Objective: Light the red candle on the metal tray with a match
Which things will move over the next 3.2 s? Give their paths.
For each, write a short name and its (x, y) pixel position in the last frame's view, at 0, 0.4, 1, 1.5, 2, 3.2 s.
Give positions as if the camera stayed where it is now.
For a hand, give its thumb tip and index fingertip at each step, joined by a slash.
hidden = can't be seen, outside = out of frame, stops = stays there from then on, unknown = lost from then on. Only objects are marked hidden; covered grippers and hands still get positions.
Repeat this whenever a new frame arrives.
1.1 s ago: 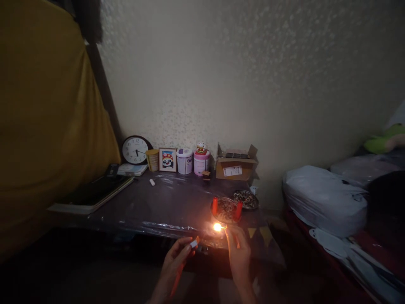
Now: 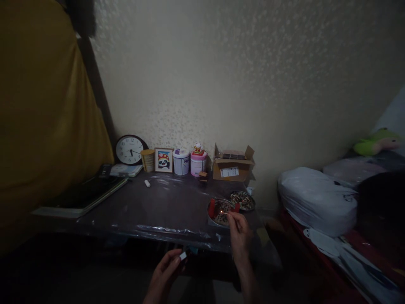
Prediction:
wooden matchstick: (225, 213) (221, 208) (217, 201) stops
right hand: (230, 216)/(228, 216) (224, 211)/(223, 210) (220, 205)/(221, 204) stops

